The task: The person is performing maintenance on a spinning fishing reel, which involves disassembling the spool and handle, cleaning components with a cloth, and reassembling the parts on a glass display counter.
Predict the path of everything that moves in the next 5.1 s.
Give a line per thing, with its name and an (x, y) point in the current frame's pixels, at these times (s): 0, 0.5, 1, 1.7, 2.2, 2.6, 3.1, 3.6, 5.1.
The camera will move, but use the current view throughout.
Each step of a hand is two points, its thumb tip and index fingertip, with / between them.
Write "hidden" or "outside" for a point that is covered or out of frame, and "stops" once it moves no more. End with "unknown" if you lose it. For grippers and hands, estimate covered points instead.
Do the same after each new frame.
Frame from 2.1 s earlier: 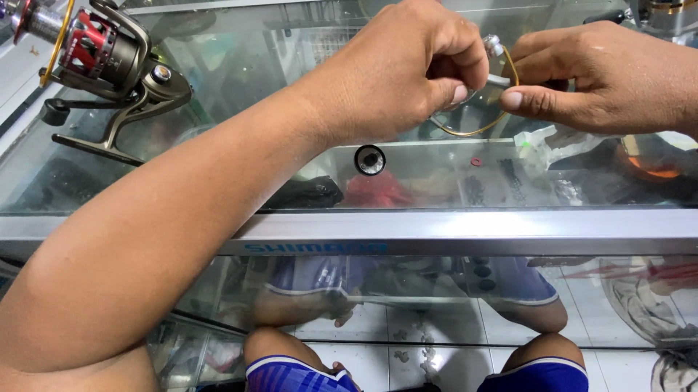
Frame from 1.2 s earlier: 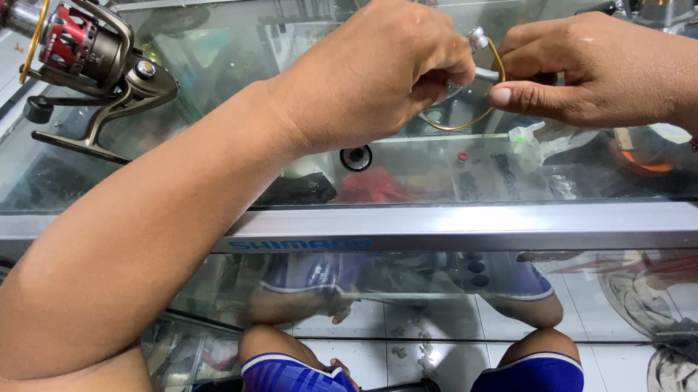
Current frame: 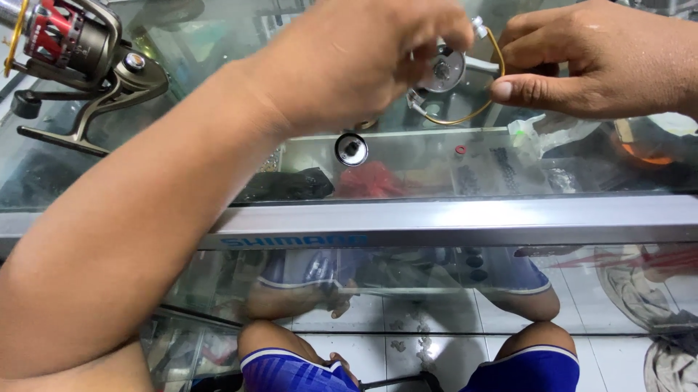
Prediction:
silver spinning reel body with gold bail: (447, 72) (467, 71) (479, 74) (462, 80) (455, 80) (452, 82) (452, 86) stops
small red washer: (459, 149) (459, 149) (459, 149) (459, 149) (461, 150) (463, 151) (472, 151) (481, 152) (459, 85)
left hand: (420, 62)/(460, 56) (432, 36)/(439, 25) (455, 71)/(468, 58) (450, 72)/(464, 60) (433, 61)/(448, 72) (433, 64)/(459, 68) (451, 65)/(461, 73) (452, 73)/(458, 73) (448, 71)/(463, 74)
right hand: (498, 98)/(507, 93) (514, 63)/(496, 59) unknown

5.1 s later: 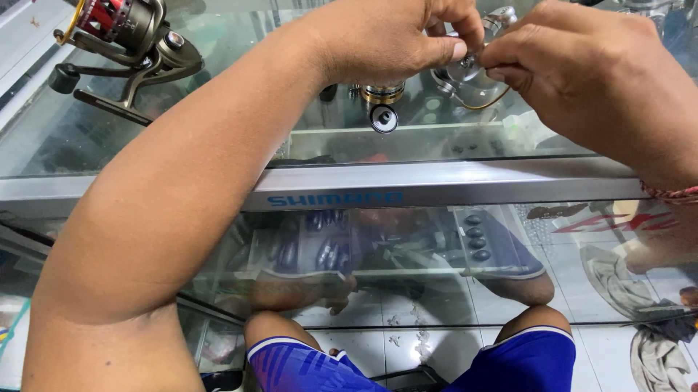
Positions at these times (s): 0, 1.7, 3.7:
silver spinning reel body with gold bail: (467, 69) (459, 68) (455, 92)
silver and gold spool: (382, 93) (382, 93) (464, 51)
small red washer: (478, 60) (466, 69) hidden
left hand: (463, 51)/(475, 55) (452, 38)/(477, 46) (439, 25)/(418, 15)
right hand: (496, 63)/(484, 62) (546, 288)/(521, 288) (478, 79)/(465, 9)

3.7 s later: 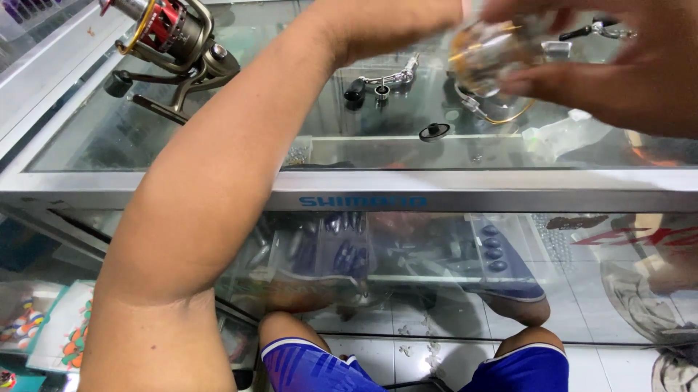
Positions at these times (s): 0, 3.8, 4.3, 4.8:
silver spinning reel body with gold bail: (480, 96) (480, 65) (474, 64) (471, 64)
left hand: (466, 33)/(446, 24) (481, 100)/(498, 28) stops

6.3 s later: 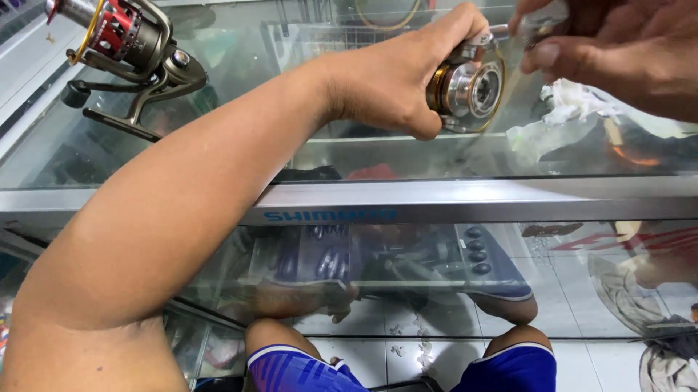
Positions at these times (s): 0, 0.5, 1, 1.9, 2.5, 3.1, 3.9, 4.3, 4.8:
silver spinning reel body with gold bail: (449, 93) (455, 98) (452, 98) (455, 96) (469, 102) (479, 107) (479, 115) stops
silver and gold spool: (467, 89) (470, 97) (469, 98) (473, 95) (488, 93) (506, 97) (507, 103) (503, 103) (502, 106)
round black and silver drag knob: (540, 27) (506, 96) (506, 99) (507, 94) (526, 89) (548, 95) (554, 99) (545, 102) (540, 106)
left hand: (438, 127)/(469, 65) (465, 160)/(492, 71) (471, 158)/(501, 70) (480, 150)/(499, 68) (494, 144)/(509, 55) (507, 152)/(518, 50) (509, 159)/(520, 67) (504, 159)/(515, 67) (504, 162)/(511, 69)
right hand: (529, 59)/(523, 23) (504, 114)/(502, 79) (509, 99)/(501, 75) (521, 88)/(508, 79) (543, 82)/(533, 75) (544, 101)/(563, 67) (560, 113)/(579, 72) (551, 117)/(566, 82) (549, 109)/(552, 84)

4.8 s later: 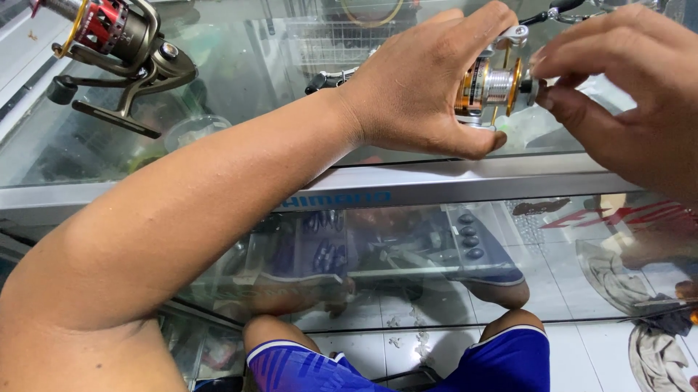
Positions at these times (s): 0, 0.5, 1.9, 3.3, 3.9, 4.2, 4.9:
left hand: (497, 142)/(503, 48) (494, 147)/(497, 62) (487, 145)/(513, 57) (489, 134)/(531, 41) (490, 133)/(531, 36) (486, 140)/(522, 54) (492, 131)/(532, 22)
right hand: (539, 88)/(542, 63) (526, 106)/(531, 72) (529, 102)/(528, 88) (511, 87)/(554, 86) (526, 85)/(534, 87) (527, 106)/(538, 81) (550, 77)/(558, 59)

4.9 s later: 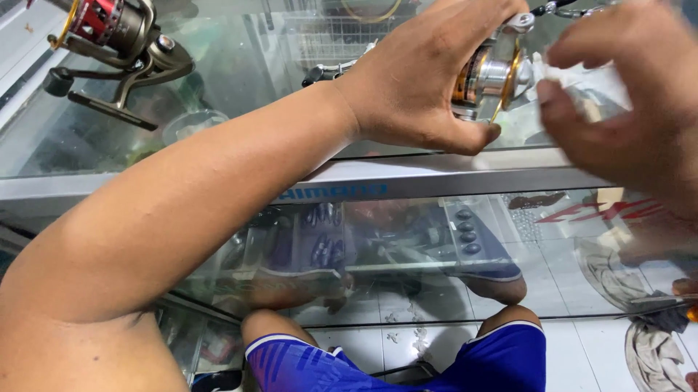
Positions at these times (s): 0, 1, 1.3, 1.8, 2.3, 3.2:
silver spinning reel body with gold bail: (465, 89) (465, 89) (467, 94) (465, 89) (475, 53) (445, 70)
silver and gold spool: (491, 76) (492, 76) (494, 82) (492, 78) (488, 20) (469, 29)
round black and silver drag knob: (523, 76) (525, 79) (525, 85) (523, 79) (537, 11) (488, 5)
left hand: (491, 128)/(532, 17) (490, 126)/(537, 17) (490, 132)/(529, 40) (489, 126)/(542, 18) (504, 67)/(517, 30) outside/(510, 2)
right hand: (550, 73)/(557, 54) (537, 68)/(529, 61) (510, 93)/(549, 79) (525, 78)/(532, 81) outside/(562, 35) (478, 148)/(472, 141)

